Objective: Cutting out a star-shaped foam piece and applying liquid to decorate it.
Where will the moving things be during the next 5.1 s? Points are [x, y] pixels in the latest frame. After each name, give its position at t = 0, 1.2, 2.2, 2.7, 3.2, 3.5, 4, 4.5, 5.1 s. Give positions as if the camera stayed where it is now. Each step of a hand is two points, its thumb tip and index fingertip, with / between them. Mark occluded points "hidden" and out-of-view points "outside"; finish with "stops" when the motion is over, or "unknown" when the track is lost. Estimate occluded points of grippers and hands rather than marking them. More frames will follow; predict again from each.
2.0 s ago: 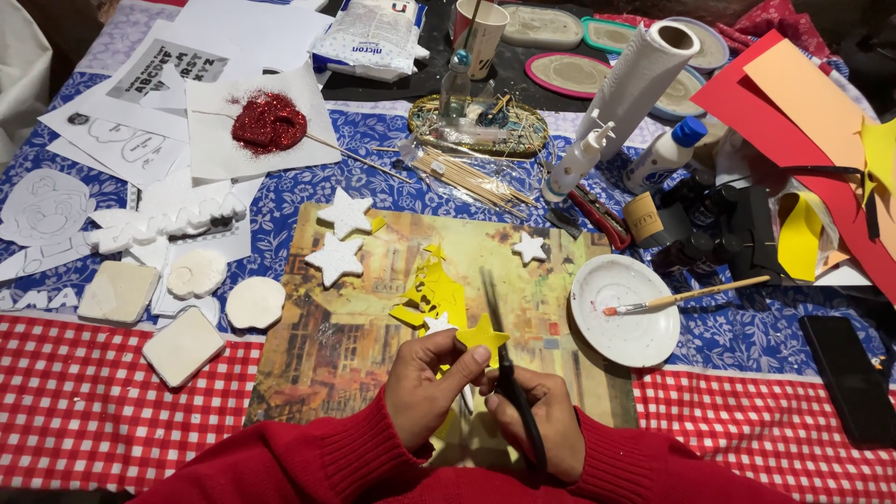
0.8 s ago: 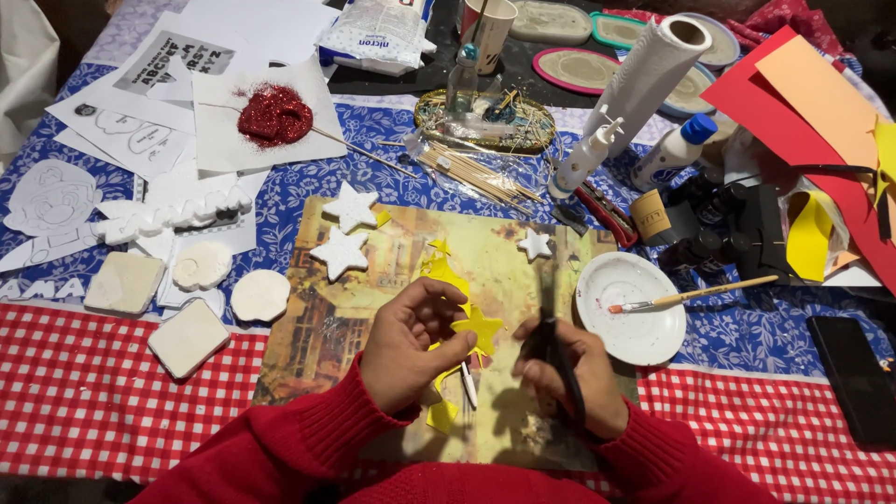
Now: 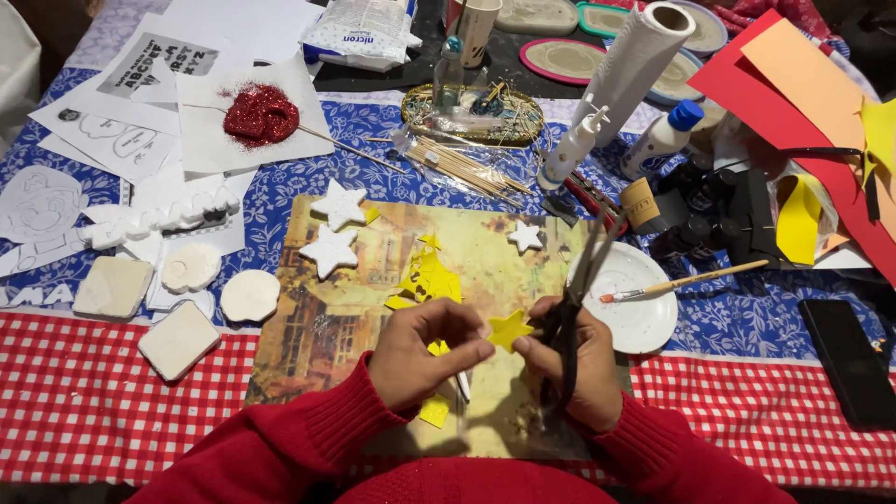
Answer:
yellow foam star: [508, 330] [478, 310] [480, 310] [478, 306] [476, 304] [474, 304] [474, 304] [474, 313] [464, 303]
black-handled scissors: [568, 311] [492, 364] [493, 363] [493, 362] [493, 361] [493, 360] [493, 362] [494, 367] [496, 376]
left hand: [485, 351]/[479, 335] [456, 327]/[454, 327] [457, 329]/[458, 327] [455, 326]/[455, 324] [453, 325]/[454, 322] [453, 324]/[452, 323] [452, 327]/[451, 327] [452, 326]/[451, 323] [460, 328]/[465, 322]
right hand: [516, 346]/[529, 315] [489, 413]/[483, 386] [490, 407]/[480, 383] [489, 410]/[484, 387] [491, 409]/[488, 390] [489, 408]/[490, 392] [487, 411]/[495, 395] [497, 408]/[483, 395] [507, 419]/[467, 377]

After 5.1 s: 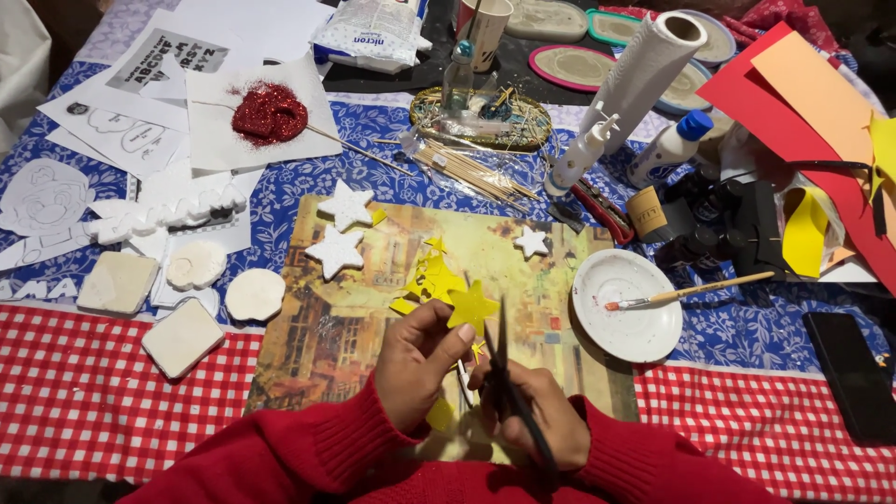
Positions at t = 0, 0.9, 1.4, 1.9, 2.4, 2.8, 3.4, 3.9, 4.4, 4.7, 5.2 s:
yellow foam star: [472, 307] [478, 317] [476, 316] [476, 315] [497, 334] [494, 334] [482, 311] [491, 330] [502, 305] [499, 313] [501, 293]
black-handled scissors: [503, 381] [499, 365] [498, 365] [498, 364] [580, 314] [581, 314] [523, 329] [527, 358] stops
left hand: [467, 332]/[473, 325] [478, 343]/[469, 348] [477, 343]/[472, 350] [474, 340]/[469, 347] [493, 356]/[483, 362] [490, 356]/[480, 359] [477, 336]/[476, 340] [480, 356]/[485, 349] [481, 338]/[472, 307] [480, 345]/[479, 336] [448, 340]/[429, 312]
right hand: [514, 424]/[473, 380] [491, 415]/[477, 367] [485, 407]/[474, 367] [484, 404]/[476, 370] [521, 352]/[540, 319] [515, 353]/[535, 321] [526, 363]/[545, 340] [529, 352]/[524, 323] [515, 320]/[509, 328] [511, 324]/[510, 338] [514, 305]/[512, 304]

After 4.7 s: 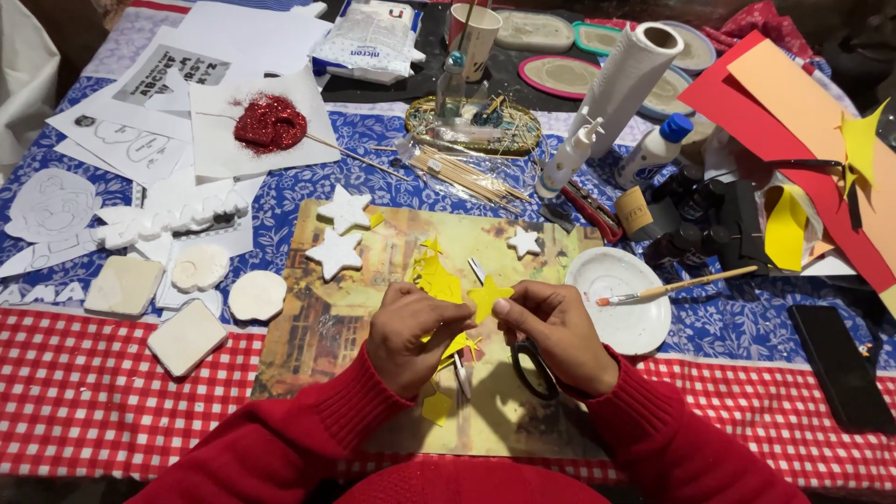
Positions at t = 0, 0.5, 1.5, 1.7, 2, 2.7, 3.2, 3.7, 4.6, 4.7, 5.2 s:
yellow foam star: [489, 297] [491, 280] [494, 292] [487, 297] [486, 295] [474, 314] [474, 315] [473, 316] [476, 322] stops
small white foam star: [433, 310] [438, 319] [450, 310] [458, 316] [465, 320] stops
left hand: [470, 325]/[468, 316] [441, 328]/[422, 301] [439, 320]/[442, 295] [452, 327]/[457, 300] [464, 338]/[466, 303] [471, 335]/[470, 297] [477, 340]/[474, 300] [480, 342]/[474, 301] [464, 324]/[465, 307] stops
right hand: [500, 306]/[499, 320] [503, 290]/[501, 291] [503, 298]/[498, 292] [498, 304]/[492, 297] [497, 303]/[493, 283] [486, 322]/[491, 307] [486, 323]/[495, 308] [483, 328]/[497, 307] [490, 327]/[493, 311] [490, 325]/[491, 311] [496, 336]/[503, 304]

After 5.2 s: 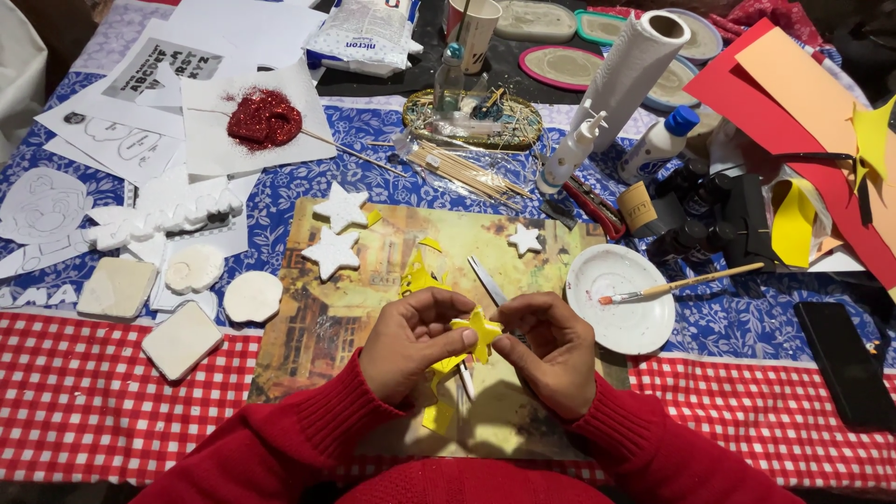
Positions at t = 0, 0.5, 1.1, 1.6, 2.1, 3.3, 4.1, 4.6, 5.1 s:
yellow foam star: [480, 335] [486, 353] [477, 340] [479, 340] [478, 338] [469, 323] [488, 313] [483, 314] [478, 319]
small white foam star: [473, 323] [480, 344] [483, 329] [484, 329] [483, 329] [463, 315] [483, 302] [477, 302] [471, 309]
left hand: [468, 336]/[470, 309] [477, 370]/[478, 337] [463, 339]/[476, 318] [467, 344]/[475, 316] [467, 342]/[474, 318] [468, 334]/[467, 309] [473, 341]/[470, 327] [457, 319]/[442, 298] [465, 329]/[447, 301]
right hand: [499, 344]/[506, 311] [506, 367]/[529, 334] [499, 379]/[524, 310] [506, 352]/[522, 312] [505, 345]/[514, 310] [486, 340]/[487, 320] [505, 322]/[509, 302] stops

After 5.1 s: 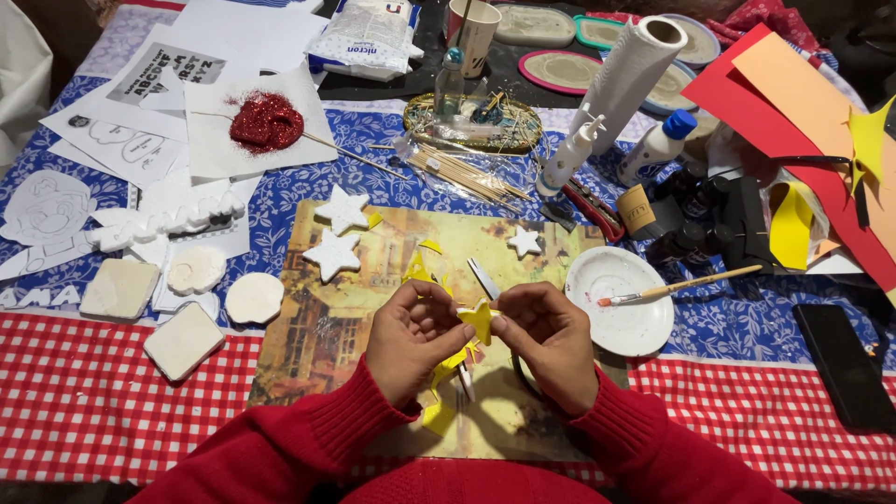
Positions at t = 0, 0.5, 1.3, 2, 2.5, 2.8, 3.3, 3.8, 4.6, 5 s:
yellow foam star: [479, 321] [482, 323] [482, 322] [478, 321] [482, 335] [489, 351] [502, 353] [501, 354] [490, 351] [489, 347]
small white foam star: [472, 311] hidden hidden hidden [479, 332] [486, 360] [496, 363] [495, 363] [487, 344] [485, 340]
left hand: [467, 331]/[448, 303] [460, 318]/[468, 309] [465, 326]/[468, 313] [461, 321]/[461, 307] [474, 345]/[460, 318] [481, 369]/[474, 344] [477, 373]/[485, 350] [477, 369]/[483, 358] [477, 361]/[472, 339] [473, 363]/[462, 321]
right hand: [499, 324]/[504, 301] [501, 321]/[499, 308] [500, 320]/[498, 307] [502, 318]/[498, 307] [499, 347]/[506, 309] [506, 360]/[515, 327] [513, 353]/[524, 338] [515, 348]/[516, 343] [503, 362]/[512, 341] [504, 359]/[528, 330]

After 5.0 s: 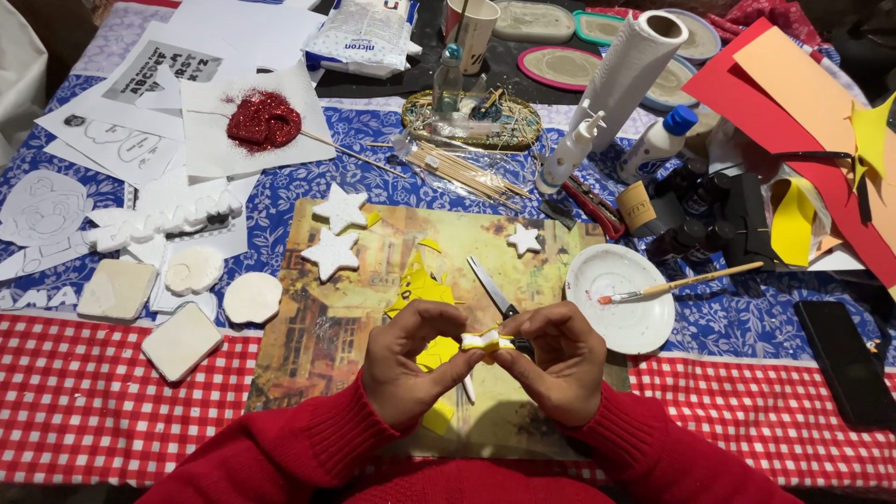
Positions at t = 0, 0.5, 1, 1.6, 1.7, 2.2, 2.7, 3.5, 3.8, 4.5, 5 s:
yellow foam star: [487, 346] [480, 327] [471, 319] [472, 319] [473, 318] [463, 309] [476, 336] [476, 346] [472, 343] [472, 347] [478, 354]
small white foam star: [483, 339] [476, 319] hidden hidden hidden hidden [472, 326] [472, 334] [478, 329] [484, 342] [489, 342]
wooden-handled paintbrush: [679, 281] [679, 281] [679, 281] [679, 281] [679, 281] [679, 281] [679, 281] [674, 282] [698, 281] [774, 324] [758, 358]
left hand: [472, 361]/[460, 320] [474, 343]/[471, 317] [459, 324]/[457, 308] [457, 318]/[464, 307] [459, 318]/[465, 309] [453, 316]/[451, 301] [473, 339]/[473, 323] [474, 347]/[477, 329] [469, 340]/[471, 325] [465, 345]/[467, 329] [471, 353]/[474, 333]
right hand: [502, 357]/[527, 328] [496, 338]/[512, 314] [517, 315]/[505, 303] [502, 335]/[502, 305] [500, 334]/[502, 306] [500, 325]/[500, 316] [689, 327]/[691, 327] [680, 274]/[675, 283] [684, 269]/[681, 281] [740, 291]/[720, 296] [744, 328]/[738, 333]

